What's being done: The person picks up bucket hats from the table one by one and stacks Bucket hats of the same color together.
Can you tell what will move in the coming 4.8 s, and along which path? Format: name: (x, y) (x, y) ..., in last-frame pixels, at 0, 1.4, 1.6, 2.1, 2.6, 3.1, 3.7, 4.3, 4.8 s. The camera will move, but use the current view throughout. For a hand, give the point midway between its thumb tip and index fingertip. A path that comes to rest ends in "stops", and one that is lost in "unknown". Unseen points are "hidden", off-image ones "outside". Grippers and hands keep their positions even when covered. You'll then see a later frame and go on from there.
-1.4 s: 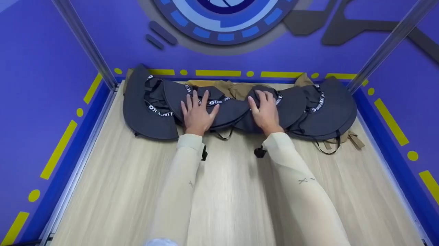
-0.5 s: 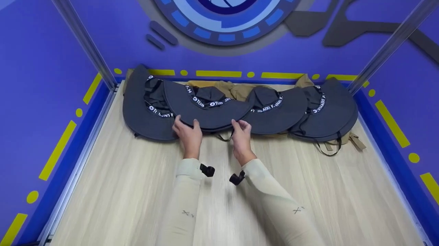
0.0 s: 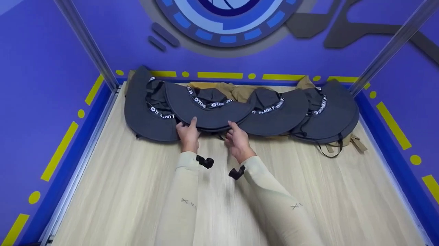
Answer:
dark gray bucket hat: (210, 109) (225, 123) (226, 126) (223, 130) (212, 128) (201, 147) (196, 156) (198, 156) (194, 152)
left hand: (192, 122) (178, 117) (181, 113) (177, 116) (163, 115) (154, 134) (152, 149) (154, 145) (221, 154)
right hand: (231, 127) (250, 131) (252, 134) (268, 126) (257, 121) (245, 140) (238, 147) (239, 148) (252, 139)

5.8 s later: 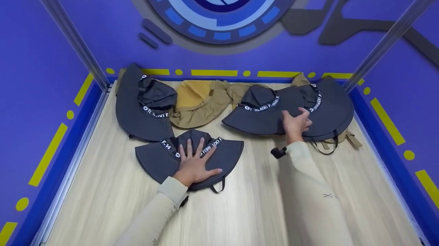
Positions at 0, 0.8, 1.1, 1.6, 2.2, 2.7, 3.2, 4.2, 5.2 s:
dark gray bucket hat: (263, 111) (261, 110) (261, 109) (260, 105) (246, 120) (240, 126) (236, 132) (197, 134) (193, 156)
right hand: (294, 113) (282, 114) (284, 115) (280, 115) (267, 136) (260, 143) (286, 129) (244, 125) (237, 145)

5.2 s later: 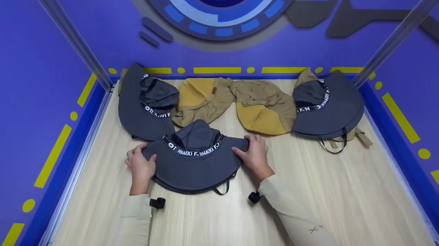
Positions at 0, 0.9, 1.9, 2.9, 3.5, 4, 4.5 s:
dark gray bucket hat: (327, 105) (327, 105) (325, 105) hidden (307, 109) (277, 126) (262, 132)
left hand: (154, 152) (224, 157) unknown
right hand: (241, 145) (267, 129) (352, 117) unknown

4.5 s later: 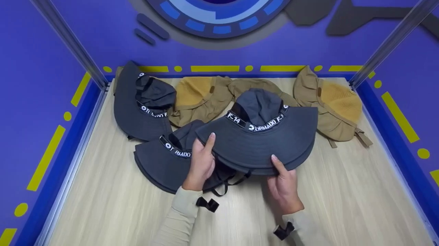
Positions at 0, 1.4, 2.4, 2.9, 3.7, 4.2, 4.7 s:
dark gray bucket hat: (261, 133) (191, 147) (190, 152) stops
dark gray bucket hat: (142, 104) (142, 104) (142, 104) (142, 104) (143, 101) (142, 101) (135, 95)
left hand: (215, 132) (142, 132) (144, 138) (127, 125) (127, 124) (127, 116) (119, 105)
right hand: (282, 151) (243, 140) (190, 161) unknown

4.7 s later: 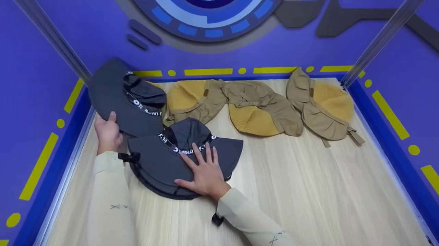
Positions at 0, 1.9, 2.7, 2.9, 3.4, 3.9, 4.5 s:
dark gray bucket hat: (128, 100) (195, 123) (184, 131) (182, 142) (180, 153) (179, 154) (175, 151)
left hand: (113, 111) (154, 120) (136, 134) (140, 144) (142, 158) (144, 167) (194, 167)

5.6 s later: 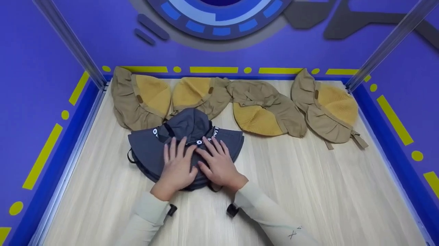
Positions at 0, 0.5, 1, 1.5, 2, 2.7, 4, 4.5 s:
tan and yellow bucket hat: (265, 108) (265, 108) (264, 104) (262, 101) (282, 105) (273, 139) (292, 156) (289, 158)
left hand: (200, 158) (216, 155) (215, 155) unknown
right hand: (201, 156) (244, 137) (267, 123) (289, 107) (303, 98) (289, 117) (320, 145) (317, 150)

